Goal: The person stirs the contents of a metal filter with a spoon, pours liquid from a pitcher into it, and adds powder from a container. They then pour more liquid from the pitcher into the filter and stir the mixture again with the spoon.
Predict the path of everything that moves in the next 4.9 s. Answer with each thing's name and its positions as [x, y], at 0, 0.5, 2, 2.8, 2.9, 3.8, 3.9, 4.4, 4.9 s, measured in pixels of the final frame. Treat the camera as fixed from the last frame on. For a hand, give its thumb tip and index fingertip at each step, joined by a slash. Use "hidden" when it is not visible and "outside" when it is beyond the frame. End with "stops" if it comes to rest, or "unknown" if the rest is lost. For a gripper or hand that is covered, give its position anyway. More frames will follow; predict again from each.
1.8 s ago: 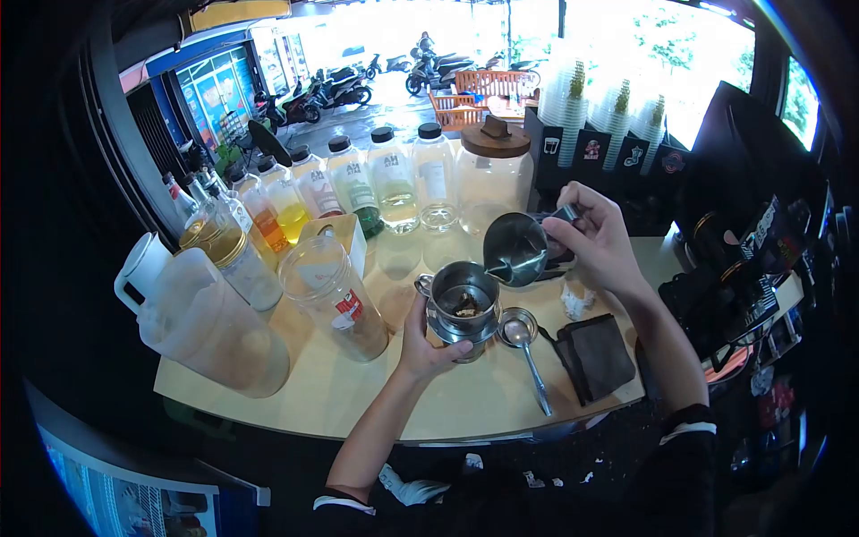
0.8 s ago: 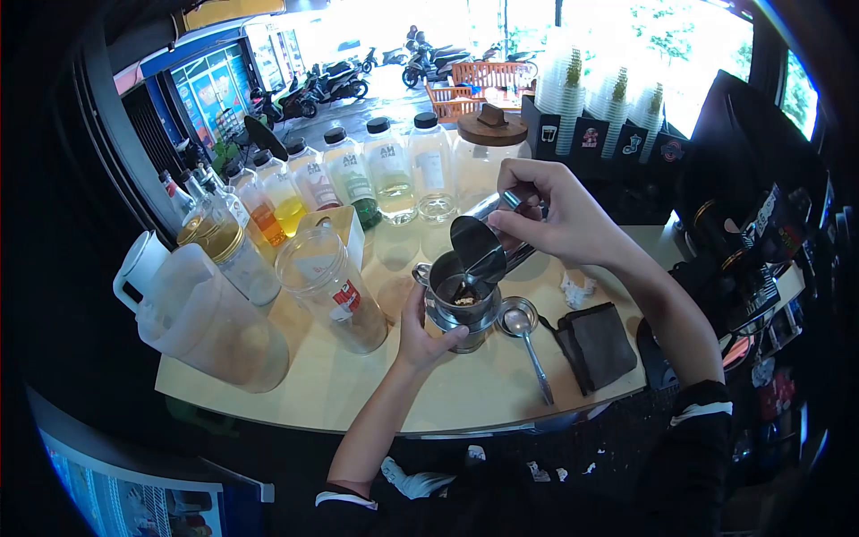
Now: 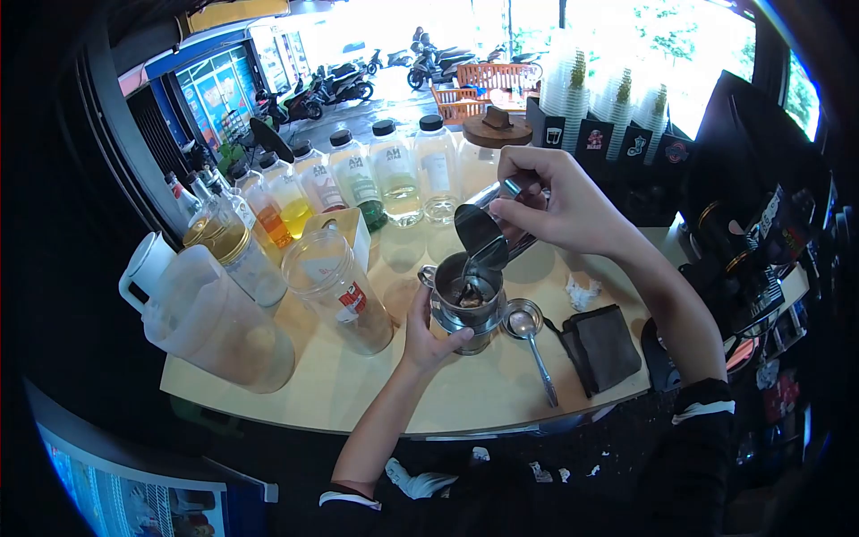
small steel pitcher: [494, 228] [509, 228] [534, 231] [532, 256] stops
metal spoon: [534, 353] [534, 353] [534, 353] [534, 353] [534, 353] [534, 266] [506, 282] [498, 283] [494, 289]
right hand: [494, 203]/[513, 193] [510, 198]/[532, 191] [546, 195]/[557, 200] [573, 283]/[571, 271] [561, 339]/[544, 330] [563, 270]/[554, 263] [526, 281]/[520, 269] [509, 293]/[506, 276] [508, 307]/[498, 283]

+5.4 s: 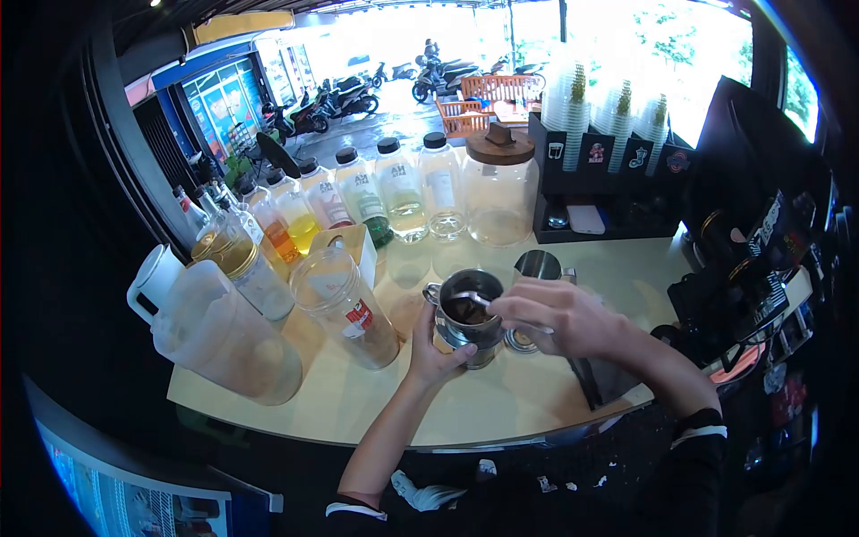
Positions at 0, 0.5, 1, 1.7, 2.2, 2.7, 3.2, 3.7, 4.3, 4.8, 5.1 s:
metal spoon: [491, 306] [488, 308] [489, 302] [502, 303] [498, 309] [481, 316] [482, 317] [502, 310] [513, 305] [518, 293] [519, 283]
right hand: [509, 325]/[501, 305] [509, 334]/[502, 321] [509, 332]/[501, 314] [512, 325]/[505, 304] [511, 328]/[504, 311] [507, 348]/[486, 324] [496, 348]/[483, 333] [516, 344]/[503, 323] [534, 330]/[519, 309] [543, 325]/[525, 306] [542, 311]/[530, 294]

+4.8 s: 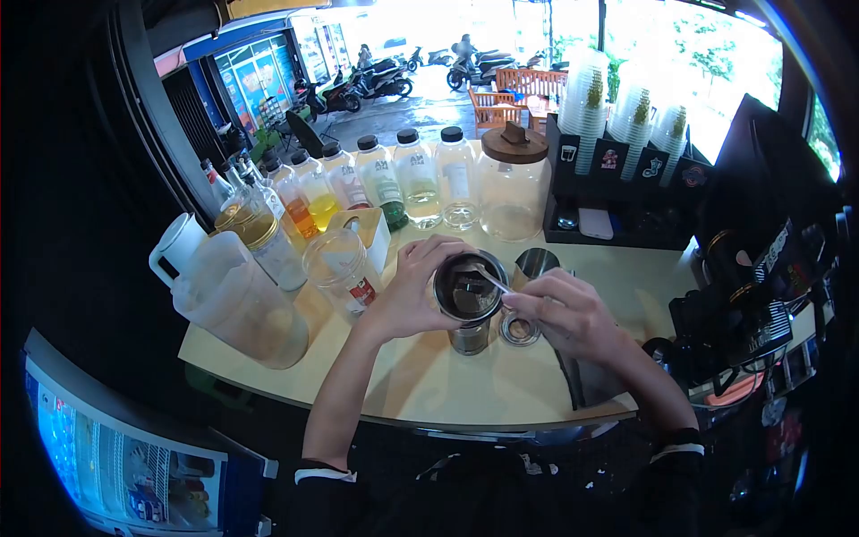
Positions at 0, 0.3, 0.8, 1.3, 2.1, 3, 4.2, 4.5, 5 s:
metal spoon: [502, 286] [504, 277] [513, 274] [526, 273] [528, 270] [515, 301] [509, 290] stops
left hand: [464, 322]/[471, 248] [463, 312]/[473, 240] [464, 310]/[478, 243] [470, 316]/[485, 248] [473, 312]/[471, 244] [479, 308]/[470, 244] [480, 310]/[468, 243] [475, 311]/[467, 241] [472, 314]/[467, 242]
right hand: [524, 319]/[504, 299] [523, 306]/[510, 288] [532, 290]/[519, 281] [543, 271]/[533, 278] [533, 280]/[525, 271] [527, 327]/[513, 298] [529, 332]/[514, 301] [527, 326]/[512, 294] [525, 327]/[510, 300]

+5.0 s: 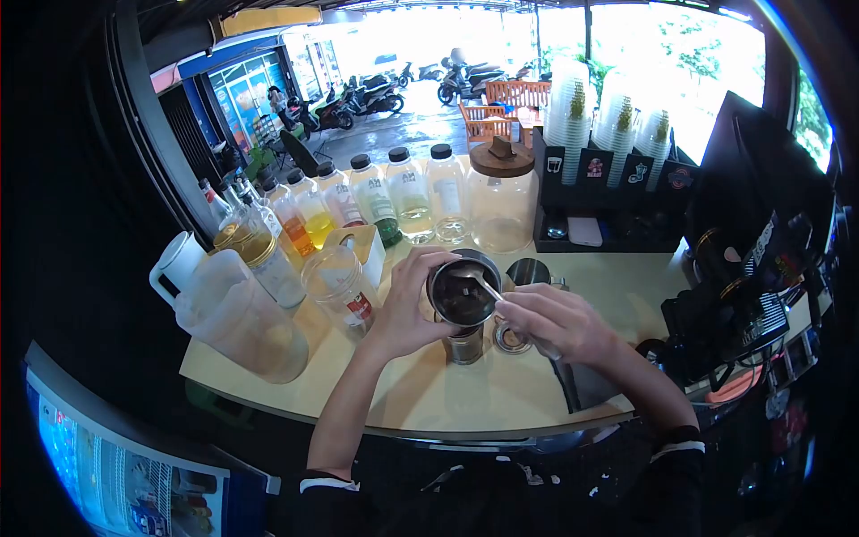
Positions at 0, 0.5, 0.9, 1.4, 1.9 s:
metal spoon: [494, 294] [493, 293] [491, 301] [476, 299] [473, 315]
metal drip filter cup: [464, 289] [463, 291] [453, 289] [455, 297] [446, 319]
left hand: [464, 323]/[457, 254] [462, 322]/[458, 256] [456, 320]/[444, 256] [460, 329]/[448, 264] [448, 306]/[455, 289]
right hand: [514, 332]/[497, 307] [511, 327]/[496, 303] [506, 325]/[491, 298] [493, 318]/[479, 295] [473, 319]/[455, 298]

